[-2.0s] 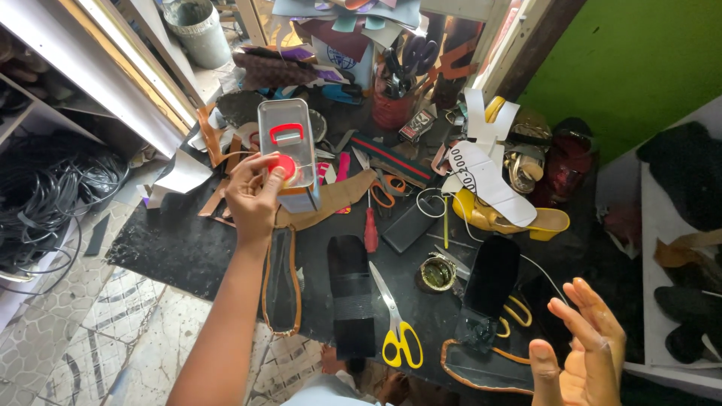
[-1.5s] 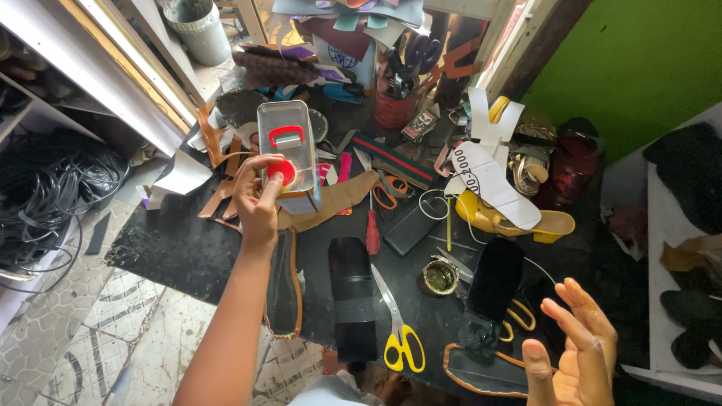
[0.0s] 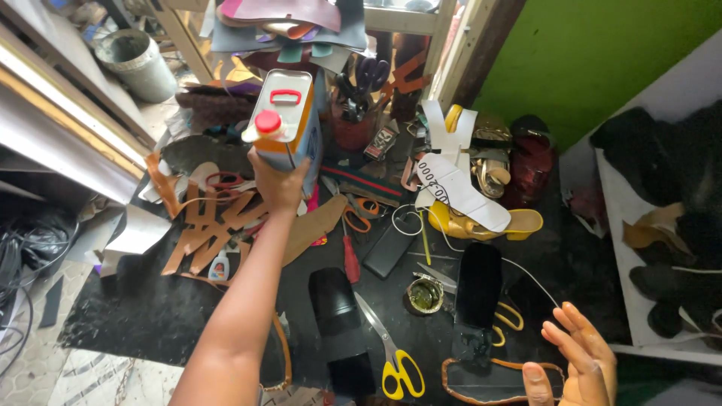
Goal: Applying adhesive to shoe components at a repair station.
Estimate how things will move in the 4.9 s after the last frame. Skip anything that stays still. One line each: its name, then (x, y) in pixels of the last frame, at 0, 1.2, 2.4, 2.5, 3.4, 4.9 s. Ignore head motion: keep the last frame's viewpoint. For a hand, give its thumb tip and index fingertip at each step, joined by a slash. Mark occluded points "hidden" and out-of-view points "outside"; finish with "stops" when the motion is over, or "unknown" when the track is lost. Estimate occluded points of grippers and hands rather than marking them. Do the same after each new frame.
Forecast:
rectangular metal adhesive can with red cap and handle: (288, 130) (312, 124) (285, 126) (280, 123) (290, 121) (294, 125)
left hand: (309, 159)/(263, 141) (273, 272)/(244, 259) (312, 145)/(253, 131) (311, 141)/(258, 124) (315, 153)/(262, 131) (317, 160)/(263, 136)
right hand: (532, 355)/(552, 328) outside/(643, 311) (284, 116)/(292, 98) (266, 119)/(280, 96) (290, 142)/(286, 121) (300, 140)/(266, 122)

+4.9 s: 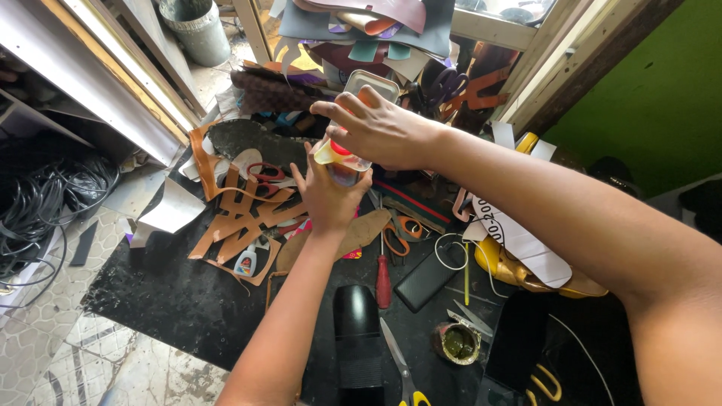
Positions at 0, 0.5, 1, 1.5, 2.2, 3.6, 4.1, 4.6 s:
left hand: (372, 173)/(322, 139) (368, 172)/(319, 140) (374, 174)/(324, 142) (368, 177)/(318, 141) (367, 175)/(325, 138) (372, 177)/(323, 144) (367, 164)/(319, 135) (317, 110)/(329, 115)
right hand: (362, 153)/(332, 129) (345, 161)/(339, 130) (324, 153)/(345, 122) (330, 157)/(345, 118) (342, 155)/(338, 130) (330, 152)/(356, 124) (321, 139)/(360, 128) (419, 120)/(414, 144)

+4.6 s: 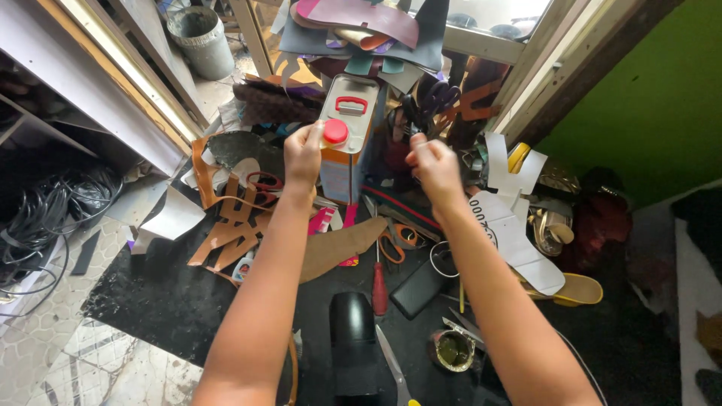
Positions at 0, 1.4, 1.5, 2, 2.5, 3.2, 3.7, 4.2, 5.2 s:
rectangular metal adhesive can with red cap and handle: (346, 138) (347, 133) (350, 130) (309, 116) outside (271, 21) (276, 20) (271, 16) hidden
left hand: (319, 123)/(331, 128) (361, 119)/(312, 95) (375, 139)/(316, 97) (284, 168)/(259, 95) (182, 19)/outside (242, 33)/outside (254, 29)/outside (255, 31)/outside (307, 264)/(289, 227)
right hand: (417, 133)/(413, 156) (427, 173)/(452, 196) (454, 191)/(474, 210) (570, 257)/(572, 275) (629, 300)/(618, 317) (630, 329)/(620, 350) (633, 355)/(621, 370) (635, 365)/(624, 379) outside/(672, 287)

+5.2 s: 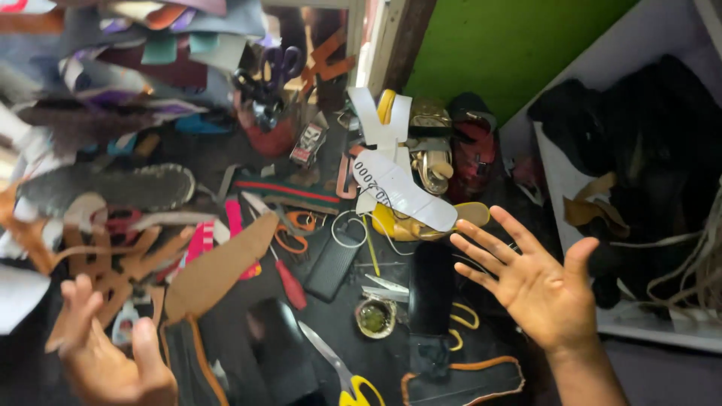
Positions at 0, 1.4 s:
left hand: (142, 326)/(92, 300) outside
right hand: (597, 240)/(488, 211) (553, 311)/(490, 292)

